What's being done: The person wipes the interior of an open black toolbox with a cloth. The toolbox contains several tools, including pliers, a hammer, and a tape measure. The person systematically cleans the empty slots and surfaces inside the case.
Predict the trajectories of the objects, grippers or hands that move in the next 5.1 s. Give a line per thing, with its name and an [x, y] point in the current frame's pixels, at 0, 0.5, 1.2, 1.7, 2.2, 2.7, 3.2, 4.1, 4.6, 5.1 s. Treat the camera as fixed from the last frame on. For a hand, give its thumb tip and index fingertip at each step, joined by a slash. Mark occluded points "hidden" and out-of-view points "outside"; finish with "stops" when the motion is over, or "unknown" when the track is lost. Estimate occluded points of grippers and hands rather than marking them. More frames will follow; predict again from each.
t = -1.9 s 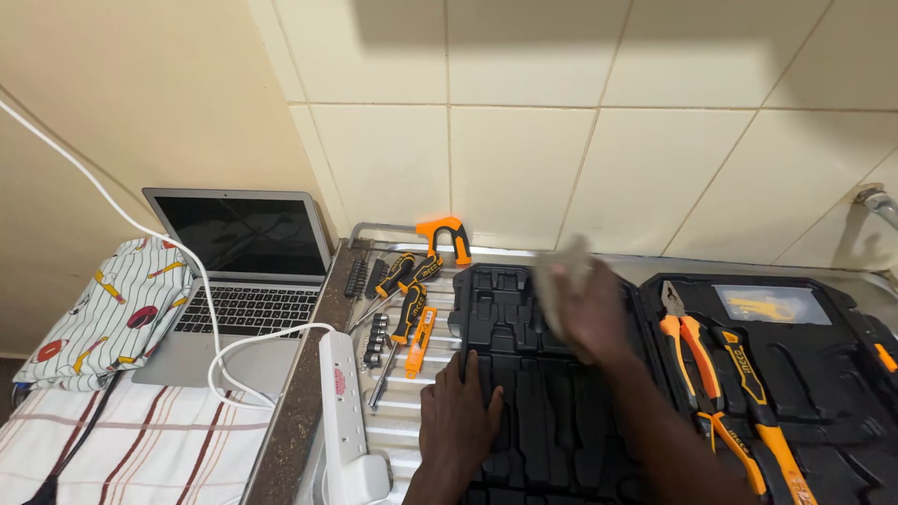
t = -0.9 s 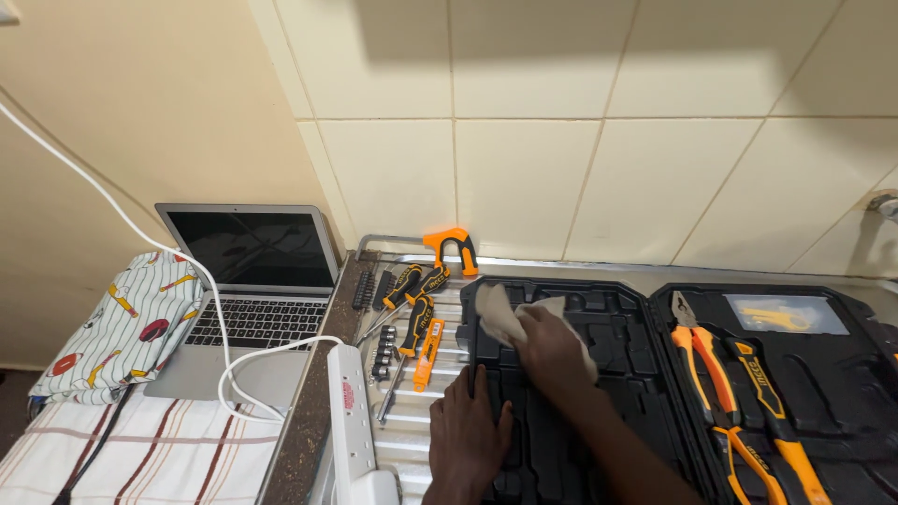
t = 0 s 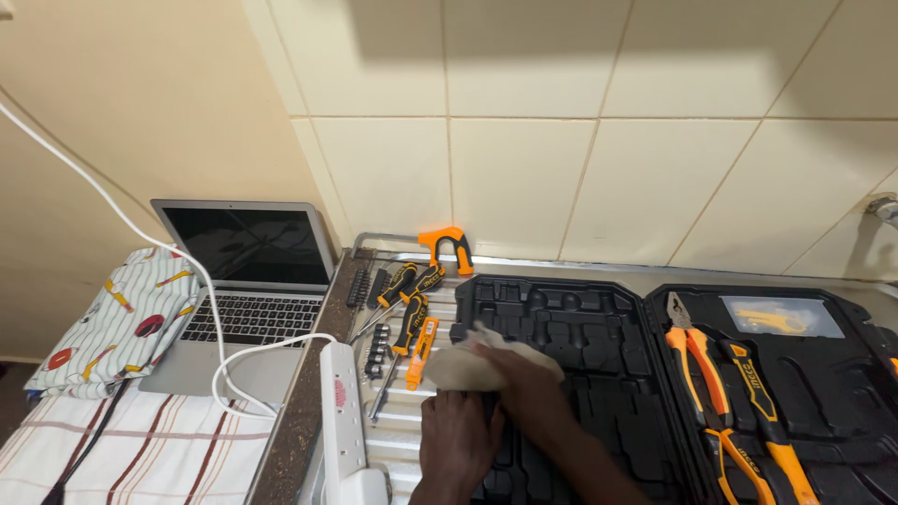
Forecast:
beige cleaning cloth: [474, 366] [491, 302] [478, 311] [530, 303] [610, 319] [603, 325] [552, 309] [610, 372] [628, 491] [625, 386]
left hand: [500, 408]/[481, 400] [501, 405]/[475, 367] [504, 407]/[477, 368] [505, 408]/[480, 370] [504, 408]/[478, 369] [504, 407]/[480, 371] [504, 407]/[478, 369] [503, 406]/[477, 368] [503, 410]/[477, 371] [505, 413]/[481, 376]
right hand: [490, 379]/[475, 349] [515, 315]/[492, 280] [489, 321]/[481, 286] [544, 302]/[525, 295] [613, 332]/[620, 316] [612, 338]/[599, 308] [553, 312]/[535, 291] [643, 393]/[630, 358] outside/[635, 461] [658, 420]/[638, 371]

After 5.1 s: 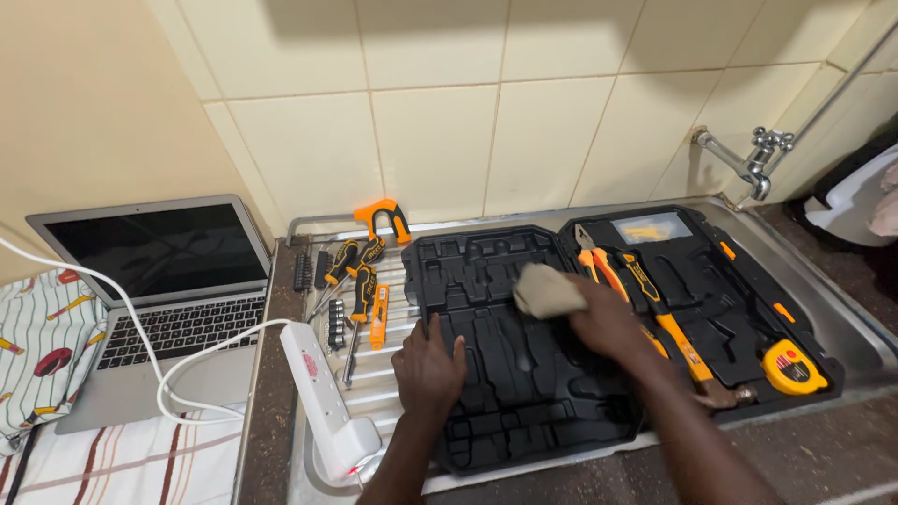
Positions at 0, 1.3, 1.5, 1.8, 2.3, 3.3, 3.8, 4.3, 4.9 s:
beige cleaning cloth: [549, 292] [635, 374] [583, 307] [572, 374] [589, 367] [546, 447] [543, 411] [543, 444] [495, 446]
right hand: [575, 309]/[556, 278] [675, 388]/[633, 355] [618, 345]/[605, 313] [557, 403]/[547, 362] [628, 374]/[554, 341] [555, 461]/[522, 425] [564, 441]/[570, 444] [574, 454]/[550, 429] [502, 493]/[497, 445]

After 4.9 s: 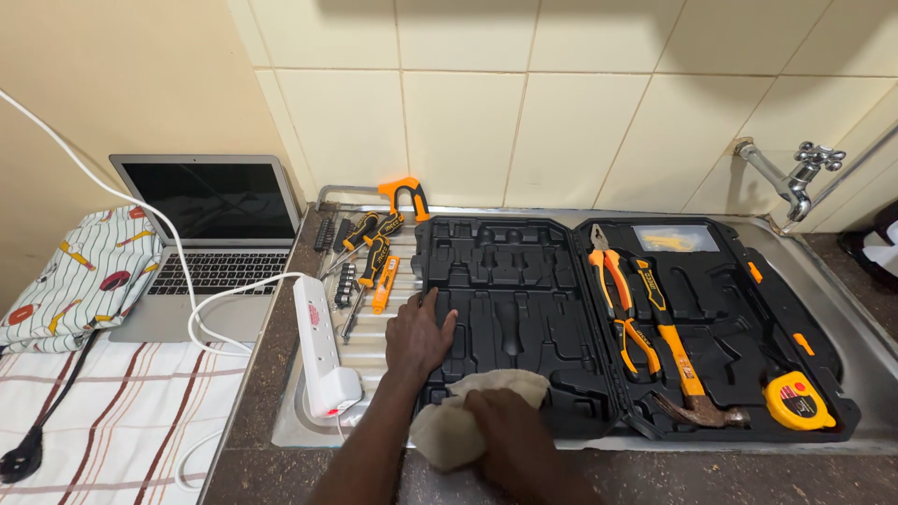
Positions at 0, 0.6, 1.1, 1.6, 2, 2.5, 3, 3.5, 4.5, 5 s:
beige cleaning cloth: [466, 418] [461, 437] [426, 411] [545, 403] [503, 427] [599, 381] [609, 404] [573, 312] [572, 261] [570, 293]
left hand: [453, 311]/[433, 290] [452, 313]/[434, 291] [455, 313]/[435, 291] [457, 318]/[437, 291] [457, 318]/[437, 290] [454, 320]/[450, 296] [458, 322]/[454, 296] [455, 321]/[457, 306] stops
right hand: [464, 461]/[467, 417] [462, 438]/[443, 422] [408, 459]/[422, 381] [557, 434]/[544, 394] [482, 482]/[492, 425] [625, 436]/[598, 368] [628, 449]/[622, 385] [552, 331]/[576, 289] [568, 276]/[581, 245] [578, 300]/[563, 278]

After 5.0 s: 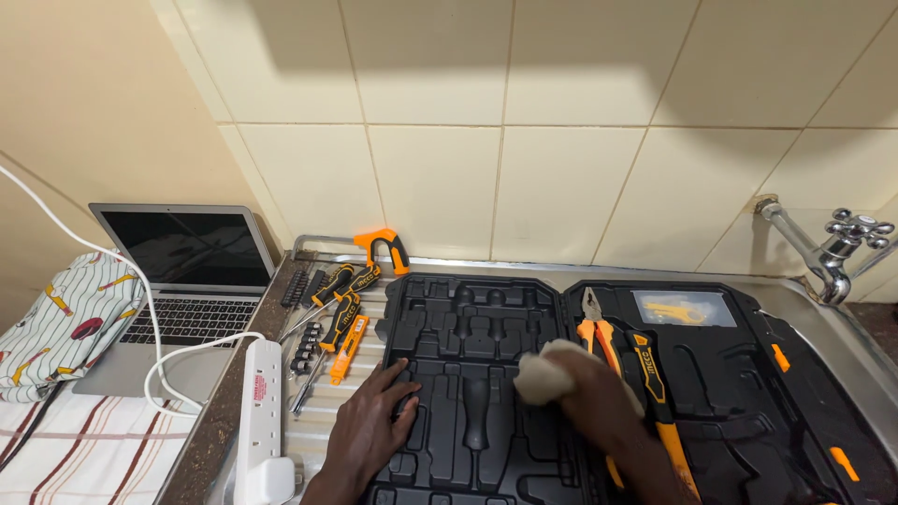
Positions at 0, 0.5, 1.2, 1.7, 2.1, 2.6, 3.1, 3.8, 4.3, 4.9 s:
beige cleaning cloth: [549, 375] [580, 299] [569, 295] [566, 298] hidden hidden hidden [566, 293] [541, 301] [524, 282]
right hand: [557, 384]/[541, 356] [579, 307]/[570, 291] [565, 304]/[561, 302] [569, 307]/[562, 309] [556, 304]/[553, 309] [561, 293]/[556, 295] [568, 290]/[559, 294] [565, 307]/[566, 321] [517, 295]/[523, 265] [523, 282]/[535, 288]

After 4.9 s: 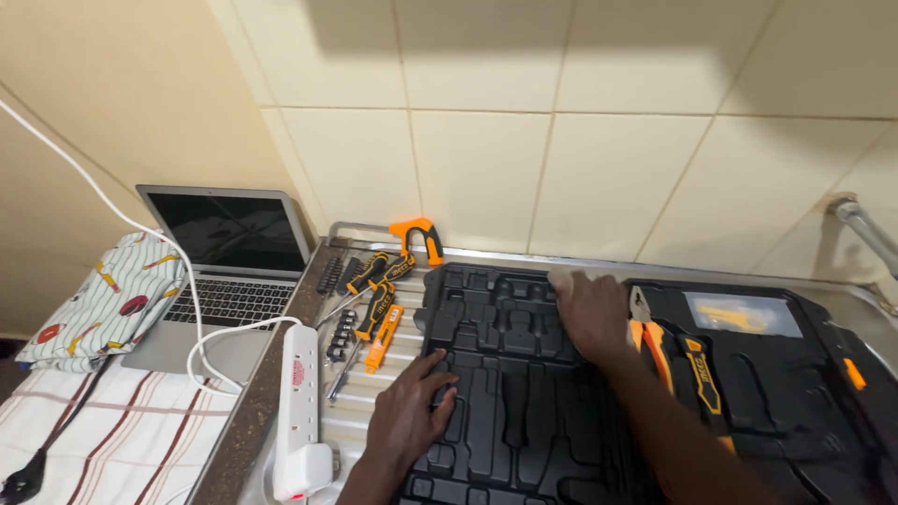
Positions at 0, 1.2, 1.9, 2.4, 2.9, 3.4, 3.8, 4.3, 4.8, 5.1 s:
beige cleaning cloth: [564, 282] [605, 312] [567, 305] [510, 306] [457, 309] [468, 303] [446, 347] [471, 343] [465, 355] [533, 370]
left hand: [452, 392]/[457, 380] [454, 393]/[459, 380] [454, 391]/[458, 378] [452, 390]/[456, 376] [450, 390]/[454, 374] [452, 396]/[413, 332] [448, 392]/[403, 335] [461, 409]/[421, 350] [457, 409]/[418, 353] [452, 410]/[414, 348]
right hand: [563, 282]/[575, 288] [594, 294]/[583, 274] [569, 292]/[568, 300] [489, 304]/[505, 295] [458, 319]/[465, 310] [432, 307]/[441, 287] [428, 360]/[431, 352] [491, 356]/[476, 342] [450, 366]/[456, 365] [528, 372]/[544, 358]

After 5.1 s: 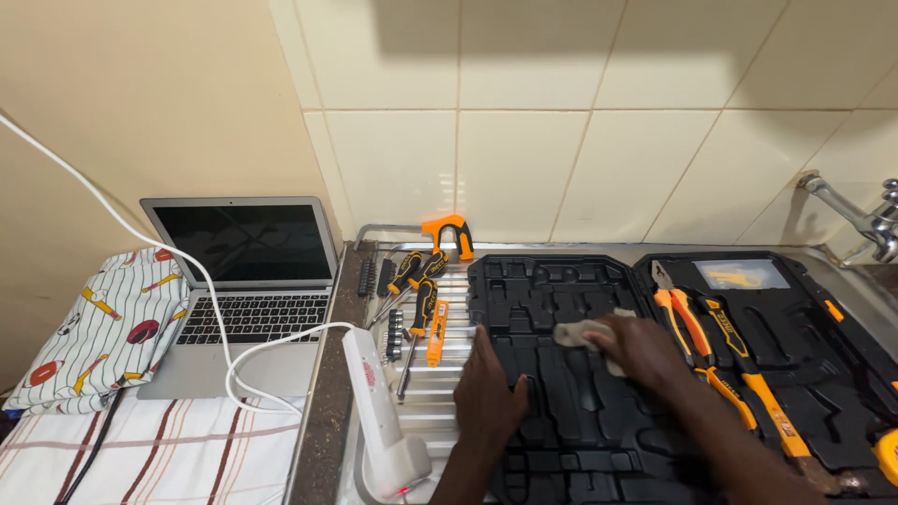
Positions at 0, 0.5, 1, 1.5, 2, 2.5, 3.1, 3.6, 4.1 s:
beige cleaning cloth: [586, 335] [578, 339] [617, 443] [555, 373] [567, 437] [636, 502] outside outside outside
left hand: [524, 379]/[479, 328] [523, 374]/[481, 324] [531, 377]/[487, 328] [508, 385]/[499, 365] [490, 387]/[485, 361] [494, 394]/[482, 367] [496, 397]/[485, 371] [496, 398]/[484, 374] [497, 398]/[491, 375]
right hand: [586, 336]/[592, 324] [561, 348]/[559, 318] [620, 483]/[589, 455] [504, 371]/[498, 344] [515, 444]/[511, 432] [623, 502]/[624, 499] [651, 500]/[627, 480] outside/[636, 495] outside/[568, 479]

